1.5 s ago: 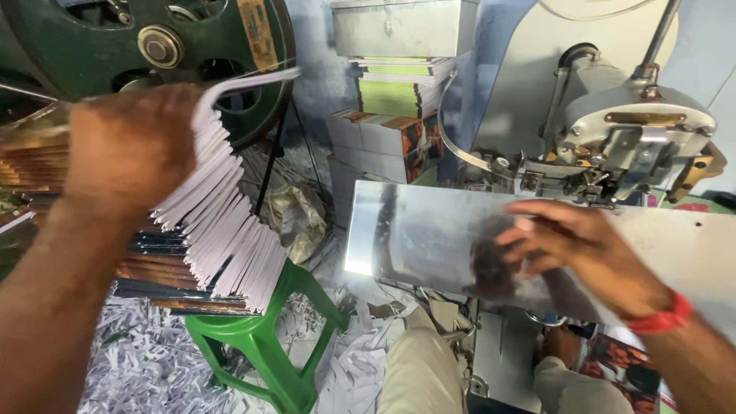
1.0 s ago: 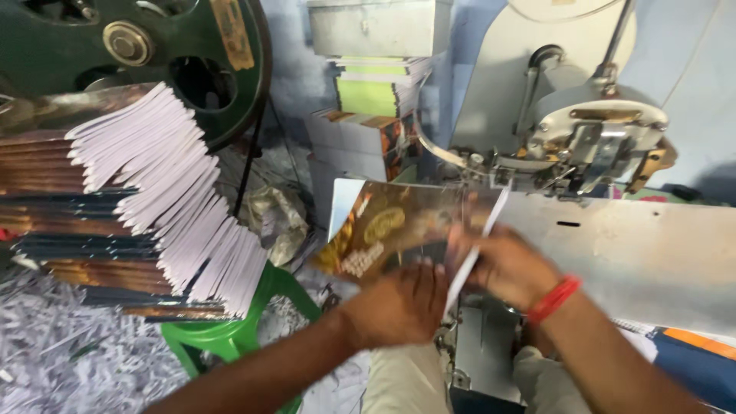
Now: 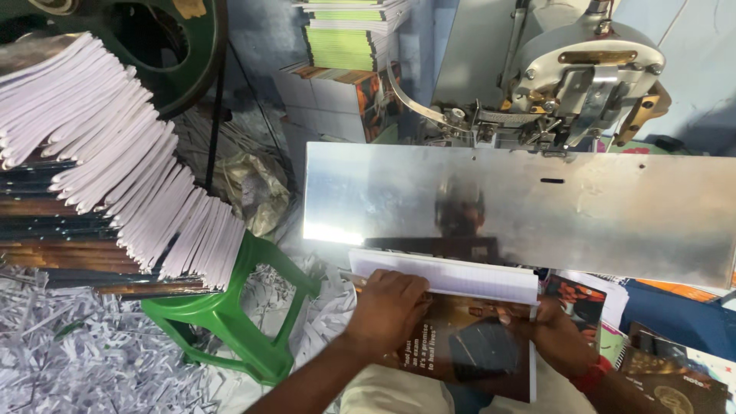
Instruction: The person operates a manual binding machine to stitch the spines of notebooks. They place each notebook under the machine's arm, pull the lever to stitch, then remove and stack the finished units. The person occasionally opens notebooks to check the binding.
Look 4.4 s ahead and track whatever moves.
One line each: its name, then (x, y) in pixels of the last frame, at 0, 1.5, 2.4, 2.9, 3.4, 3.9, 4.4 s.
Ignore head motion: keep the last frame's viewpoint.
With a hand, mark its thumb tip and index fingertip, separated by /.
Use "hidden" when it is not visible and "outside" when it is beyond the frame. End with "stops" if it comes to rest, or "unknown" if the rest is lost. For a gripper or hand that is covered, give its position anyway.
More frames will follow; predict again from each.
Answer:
brown glossy notebook: (451, 328) (341, 212) (479, 216) (498, 210) stops
left hand: (419, 303)/(419, 283) (273, 173)/(268, 172) (431, 142)/(431, 142) (407, 156)/(407, 150) (417, 153)/(416, 147) (415, 162)/(414, 153) (419, 160)/(412, 150)
right hand: (503, 321)/(497, 314) (426, 196)/(421, 196) (574, 168)/(586, 158) (586, 165)/(590, 150) (586, 173)/(591, 158) (584, 173)/(588, 158) (577, 172)/(582, 158)

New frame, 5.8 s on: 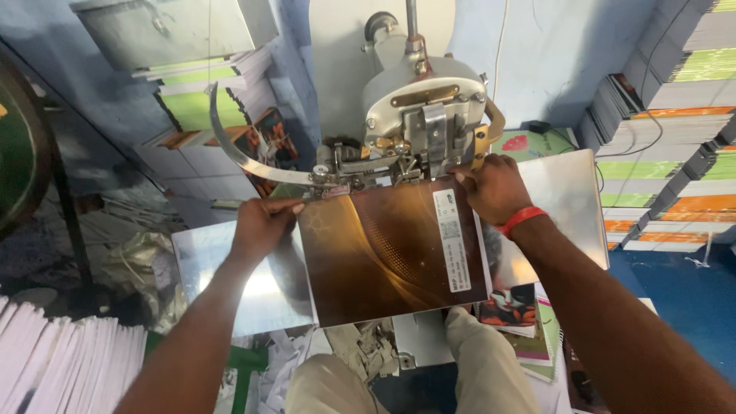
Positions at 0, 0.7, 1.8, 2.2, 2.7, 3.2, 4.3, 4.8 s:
brown glossy notebook: (391, 244) (444, 234) (486, 233) (489, 233) (538, 214) (563, 211) (616, 361) (616, 361)
left hand: (302, 207)/(302, 200) (349, 200)/(345, 192) (391, 195)/(388, 184) (393, 193)/(390, 183) (397, 220)/(392, 196) (621, 229)/(626, 230) (414, 250)/(420, 239) (340, 237)/(346, 225)
right hand: (464, 178)/(456, 174) (516, 164)/(503, 163) (497, 188)/(490, 169) (500, 188)/(491, 167) (577, 155)/(595, 147) (673, 311)/(694, 294) outside (618, 212)/(608, 201)

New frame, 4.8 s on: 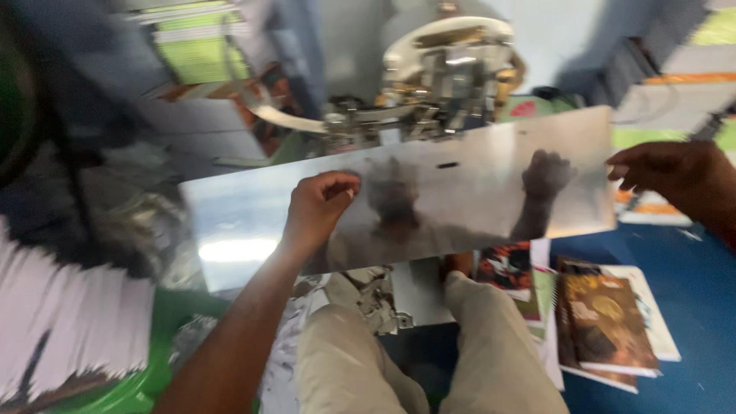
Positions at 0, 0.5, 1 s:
left hand: (347, 193)/(354, 182) outside outside
right hand: (625, 174)/(616, 164) (487, 191)/(480, 187) (462, 203)/(457, 198)

